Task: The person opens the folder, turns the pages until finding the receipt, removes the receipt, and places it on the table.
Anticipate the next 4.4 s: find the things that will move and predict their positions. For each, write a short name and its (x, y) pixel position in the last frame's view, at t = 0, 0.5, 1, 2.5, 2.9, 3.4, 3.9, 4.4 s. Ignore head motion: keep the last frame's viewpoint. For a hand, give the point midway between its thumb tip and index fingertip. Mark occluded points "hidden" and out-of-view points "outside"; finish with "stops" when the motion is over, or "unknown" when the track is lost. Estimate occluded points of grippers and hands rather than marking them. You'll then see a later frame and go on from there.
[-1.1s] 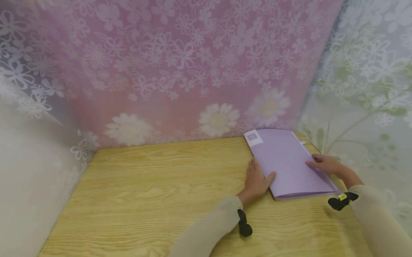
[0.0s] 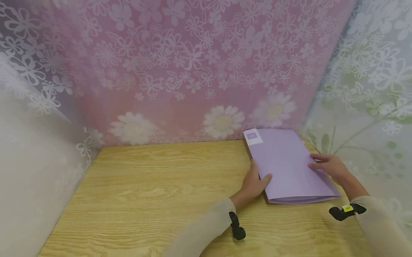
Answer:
purple folder: (288, 165) (256, 163) (223, 166) (208, 171) (208, 171) (207, 170) (207, 166) (200, 173)
left hand: (264, 165) (234, 164) (200, 167) (191, 173) (199, 177) (221, 191) (225, 180) (194, 157)
right hand: (312, 159) (281, 159) (251, 162) (242, 178) stops

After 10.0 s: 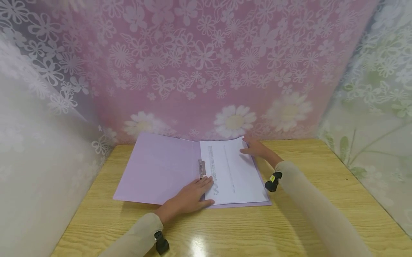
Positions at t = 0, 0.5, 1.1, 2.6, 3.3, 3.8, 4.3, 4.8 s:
white printed sheet: (231, 171) (231, 171) (230, 168) (204, 166) (191, 170) (188, 172) stops
right hand: (245, 144) (246, 140) (251, 150) (223, 177) (213, 178) (210, 178) (220, 161) (240, 144)

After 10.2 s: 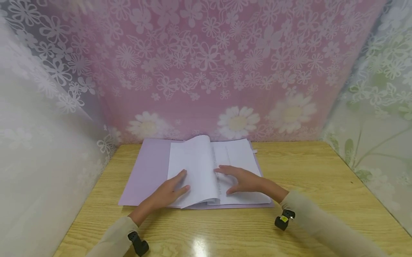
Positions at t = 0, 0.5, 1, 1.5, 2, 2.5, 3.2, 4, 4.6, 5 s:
right hand: (225, 182) (218, 182) (214, 181) (213, 183) (212, 181) (222, 161) (244, 143) (248, 144) stops

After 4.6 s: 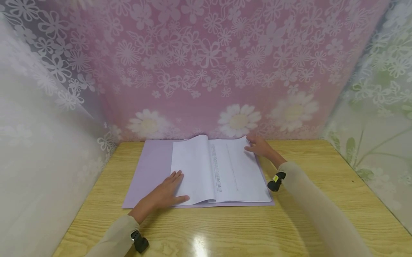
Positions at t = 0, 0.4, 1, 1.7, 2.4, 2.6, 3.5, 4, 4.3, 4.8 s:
white printed sheet: (237, 171) (237, 170) (236, 171) (237, 168) (234, 168) (231, 169) (218, 164) (208, 167) (201, 170) (194, 170)
right hand: (250, 142) (248, 143) (249, 143) (252, 145) (248, 161) (245, 165) (232, 176) (228, 178) (224, 180) (216, 181)

